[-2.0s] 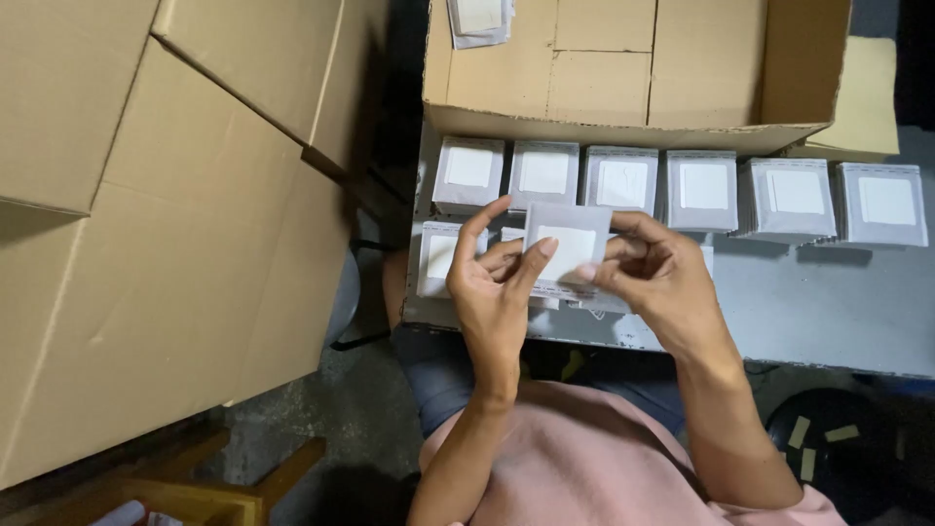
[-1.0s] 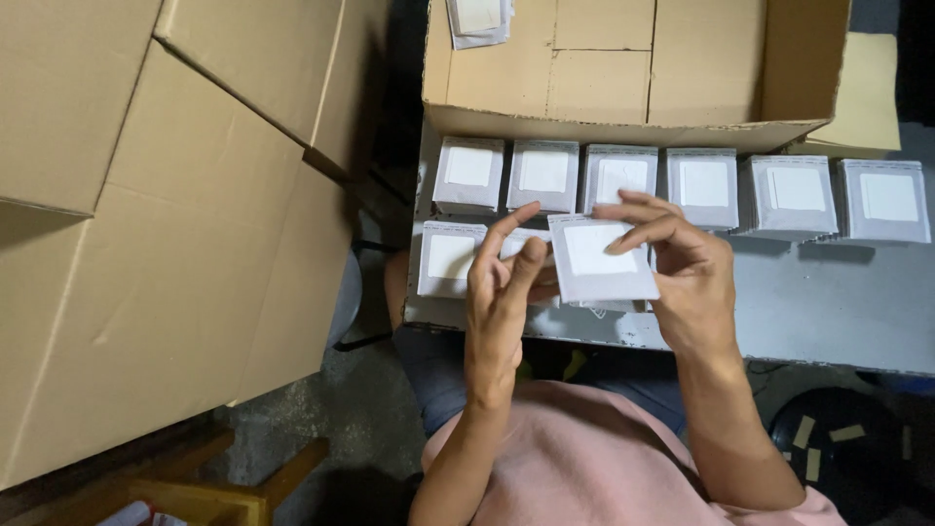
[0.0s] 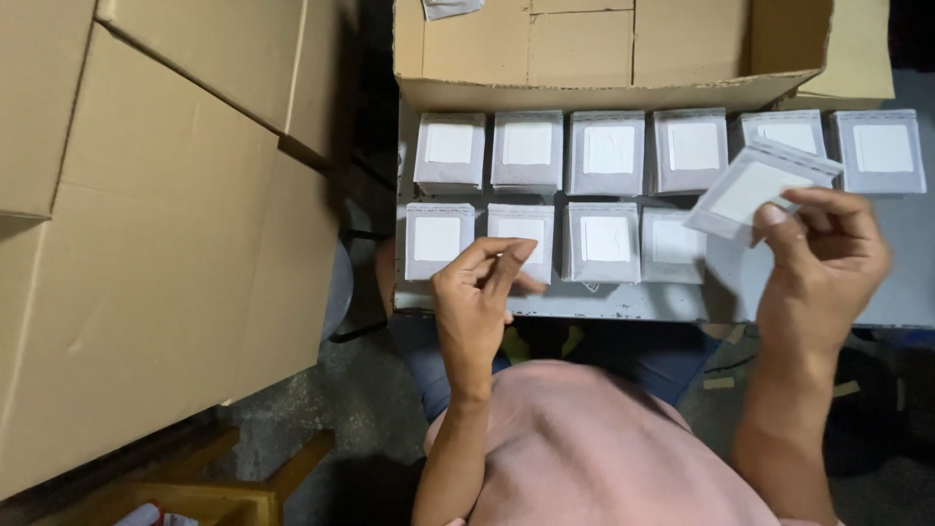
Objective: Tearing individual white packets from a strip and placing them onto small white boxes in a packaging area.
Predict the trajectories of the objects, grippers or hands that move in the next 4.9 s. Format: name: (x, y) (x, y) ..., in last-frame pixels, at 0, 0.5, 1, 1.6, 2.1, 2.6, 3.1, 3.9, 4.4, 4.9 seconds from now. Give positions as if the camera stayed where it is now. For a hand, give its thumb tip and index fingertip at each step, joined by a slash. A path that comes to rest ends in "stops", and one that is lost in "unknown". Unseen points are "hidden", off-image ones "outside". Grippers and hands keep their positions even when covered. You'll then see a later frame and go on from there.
white square packet: (760, 193) (788, 234) (732, 260) (699, 243) (692, 242) (693, 241) (690, 241) (679, 258) stops
left hand: (525, 247)/(531, 247) (548, 265)/(530, 239) (579, 269)/(572, 257) (606, 257)/(599, 242) (618, 266)/(616, 238) (626, 268)/(624, 238) (627, 266)/(625, 238) (605, 222)/(599, 177) outside outside
right hand: (766, 208)/(789, 201) (824, 249)/(824, 239) (763, 269)/(760, 250) (723, 247)/(730, 229) (714, 242)/(726, 221) (720, 243)/(728, 224) (722, 238)/(732, 225) (710, 189)/(723, 157) (569, 28)/(572, 3) outside

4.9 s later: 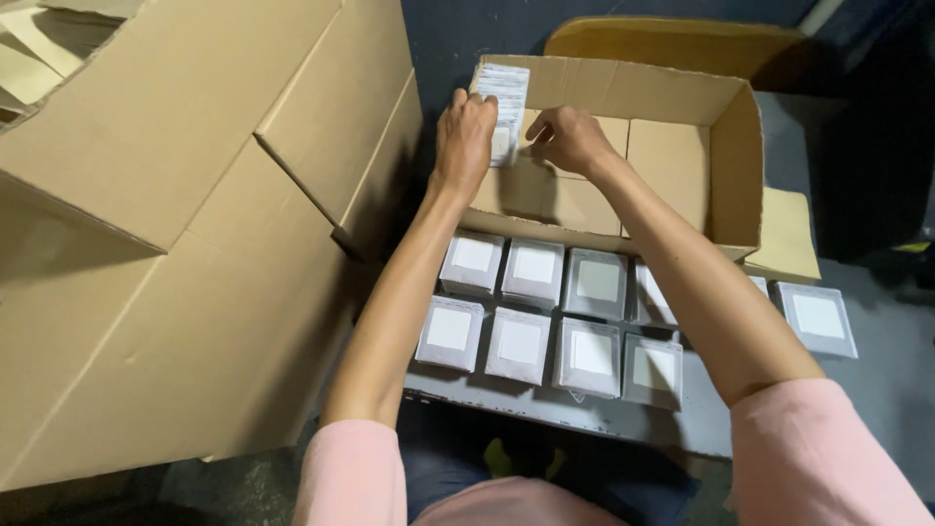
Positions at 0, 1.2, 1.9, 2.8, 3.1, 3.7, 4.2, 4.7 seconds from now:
white square packet: hidden (527, 139) (572, 229) (577, 312) (576, 307) (571, 328) (582, 320) (577, 296)
white square packet: hidden (496, 150) (498, 181) stops
left hand: (473, 113)/(483, 122) (482, 123)/(490, 122) (558, 211)/(554, 200) (565, 284)/(564, 286) (550, 277)/(557, 283) (565, 294)/(562, 299) (574, 318)/(558, 321) (569, 319)/(555, 310)
right hand: (523, 154)/(533, 142) (547, 130)/(550, 119) (562, 215)/(572, 198) (571, 290)/(575, 281) (594, 275)/(586, 279) (589, 319)/(587, 310) (607, 311)/(607, 307) (595, 310)/(591, 304)

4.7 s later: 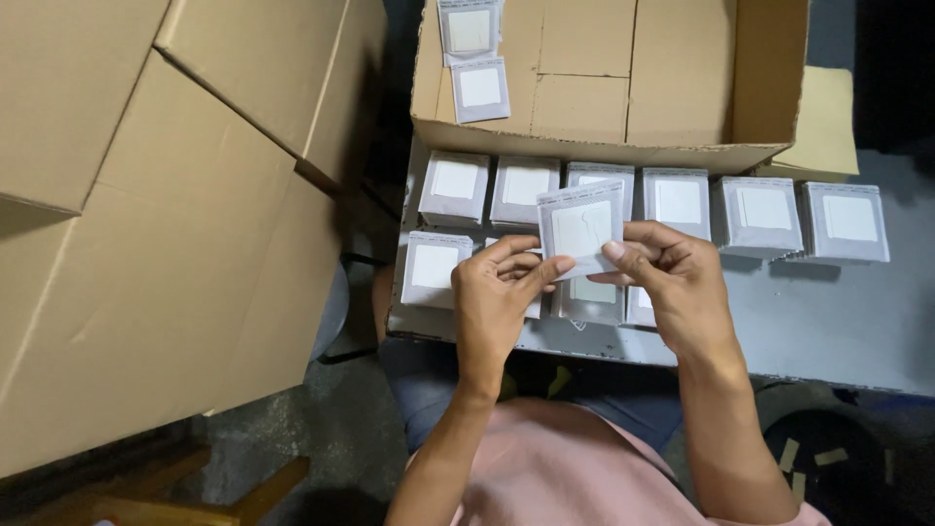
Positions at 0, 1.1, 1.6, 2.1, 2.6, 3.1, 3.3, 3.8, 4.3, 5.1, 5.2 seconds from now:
white square packet: (581, 229) (603, 239) (604, 243) (605, 245) (584, 286) (586, 308) (587, 305) (588, 308) (581, 298) (597, 277) (592, 273)
left hand: (573, 259)/(555, 249) (592, 288)/(569, 260) (611, 306)/(593, 296) (612, 306)/(584, 272) (557, 273)/(536, 235) (573, 280)/(571, 283) (553, 270)/(565, 289) (557, 269)/(567, 294) (540, 265)/(554, 287) (575, 279)/(567, 289) (578, 280)/(568, 293)
right hand: (604, 245)/(598, 236) (614, 241)/(620, 239) (614, 242)/(619, 249) (616, 245)/(619, 242) (616, 277)/(600, 283) (583, 290)/(602, 232) (610, 261)/(603, 233) (589, 272)/(606, 236) (628, 250)/(632, 229) (618, 244)/(616, 257) (590, 268)/(598, 253)

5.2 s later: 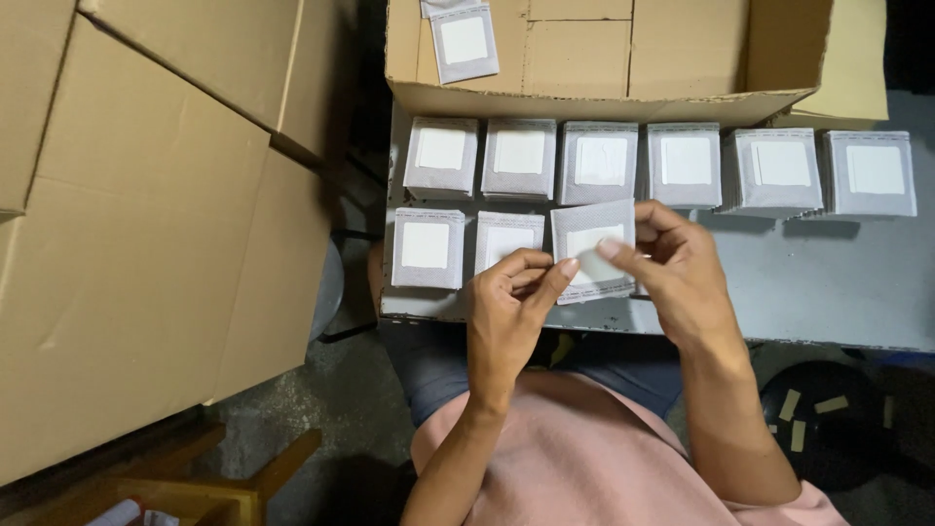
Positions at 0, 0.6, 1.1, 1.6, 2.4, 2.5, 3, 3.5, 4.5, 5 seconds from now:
white square packet: (593, 251) (598, 262) (591, 255) (568, 254) (577, 260) (582, 259) (634, 229) (749, 227) (678, 260) (676, 261)
left hand: (578, 261)/(567, 275) (568, 265)/(535, 220) (575, 266)/(554, 237) (543, 246)/(545, 263) (560, 257)/(556, 268) (568, 262)/(558, 268) (585, 285)/(580, 281) (560, 267)/(559, 250) (598, 295)/(604, 270) (598, 294)/(600, 268)
right hand: (591, 245)/(600, 227) (590, 274)/(594, 233) (577, 280)/(586, 243) (584, 286)/(584, 252) (582, 264)/(588, 247) (589, 258)/(595, 249) (647, 229)/(661, 222) (770, 240)/(787, 212) (702, 271)/(718, 241) (702, 268)/(721, 240)

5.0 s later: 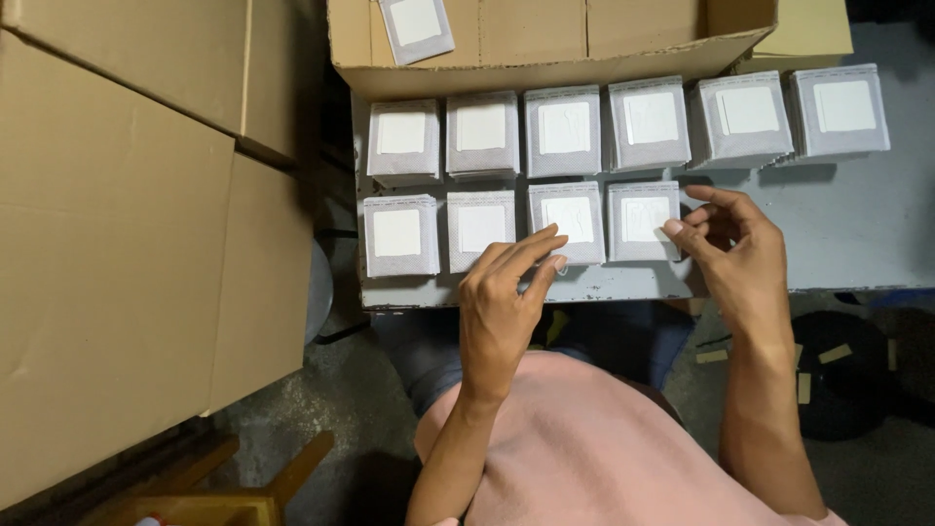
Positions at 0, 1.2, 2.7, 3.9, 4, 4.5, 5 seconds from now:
white square packet: (644, 221) (581, 253) stops
white square packet: hidden outside (426, 8) (490, 162) (490, 173) (488, 203) (496, 225)
left hand: (563, 261)/(562, 234) outside outside (477, 142)/(472, 135) (480, 158)/(474, 148) (446, 163)/(469, 163) (462, 189)/(478, 190)
right hand: (670, 224)/(687, 195) outside (440, 14)/(438, 1) (501, 154)/(504, 132) (505, 150)/(513, 122) (529, 139)/(509, 157) (525, 176)/(522, 174)

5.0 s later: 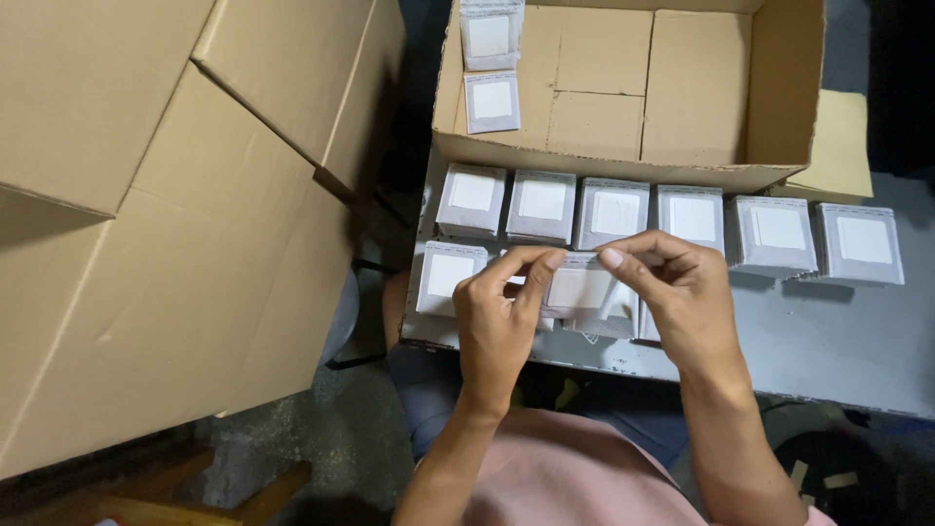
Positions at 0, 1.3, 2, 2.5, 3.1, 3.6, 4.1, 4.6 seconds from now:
white square packet: (580, 286) (595, 279) (594, 286) (597, 288) (561, 259) (554, 258) (577, 269) (572, 288)
left hand: (555, 252)/(565, 255) (587, 301)/(573, 299) (570, 291)/(569, 308) (584, 324)/(567, 309) (547, 269)/(539, 284) (545, 267)/(537, 282) (561, 276)/(550, 289) (544, 280)/(532, 230)
right hand: (601, 250)/(597, 248) (625, 246)/(641, 202) (596, 276)/(617, 220) (600, 280)/(623, 219) (566, 287)/(568, 269) (593, 266)/(585, 265) (614, 253)/(603, 245) (576, 298)/(580, 292)

